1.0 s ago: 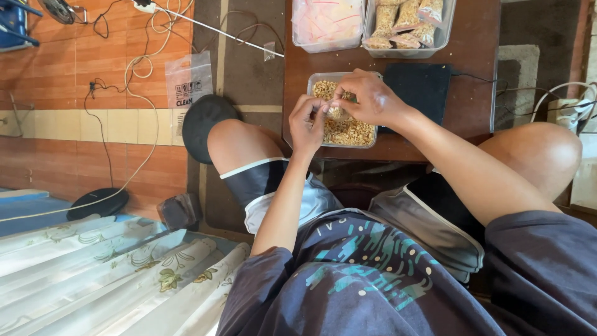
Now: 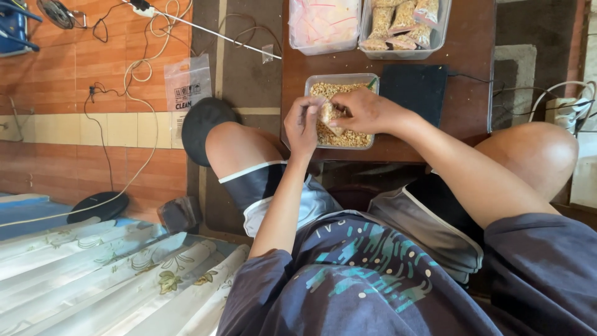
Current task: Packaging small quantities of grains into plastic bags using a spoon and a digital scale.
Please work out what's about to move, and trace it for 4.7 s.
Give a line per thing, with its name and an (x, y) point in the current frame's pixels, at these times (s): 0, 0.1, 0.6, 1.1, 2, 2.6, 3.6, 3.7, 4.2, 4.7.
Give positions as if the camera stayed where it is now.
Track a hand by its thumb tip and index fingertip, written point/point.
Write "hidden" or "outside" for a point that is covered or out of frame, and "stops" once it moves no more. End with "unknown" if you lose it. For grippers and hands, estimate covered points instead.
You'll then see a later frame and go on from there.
small grain-filled plastic bag: (331, 115) (335, 88) (393, 23) stops
green plastic spoon: (371, 84) (369, 87) (356, 100) (359, 96) (362, 98) hidden (347, 109) (346, 108) hidden hidden
small empty clear zip bag: hidden hidden hidden hidden (293, 18) (313, 118) (326, 127) (323, 127) (324, 124) (326, 112)
left hand: (312, 103)/(320, 102) (301, 107)/(305, 86) (319, 97)/(324, 97) (318, 14)/outside (292, 28)/(294, 26) (323, 119)/(321, 124) (311, 115)/(333, 97) (310, 115)/(340, 112) (331, 122)/(333, 121) (328, 113)/(334, 115)
right hand: (330, 121)/(333, 110) (344, 97)/(346, 90) (355, 83)/(378, 94) (364, 68)/(379, 76) (368, 64)/(381, 70) (327, 116)/(319, 113) (325, 120)/(330, 119) (324, 120)/(329, 116) (324, 130)/(327, 120) (330, 128)/(330, 122)

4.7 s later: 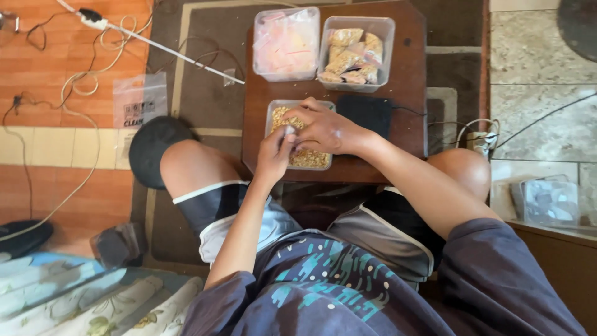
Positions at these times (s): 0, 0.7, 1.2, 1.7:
green plastic spoon: hidden (329, 123) (317, 128) (307, 112)
small empty clear zip bag: (290, 133) (299, 116) (299, 124) (288, 122)
left hand: (292, 135)/(297, 137) (308, 130)/(305, 109) (315, 137)/(300, 107) (301, 134)/(289, 107)
right hand: (294, 148)/(295, 143) (322, 116)/(331, 106) (322, 126)/(330, 117) (300, 119)/(298, 118)

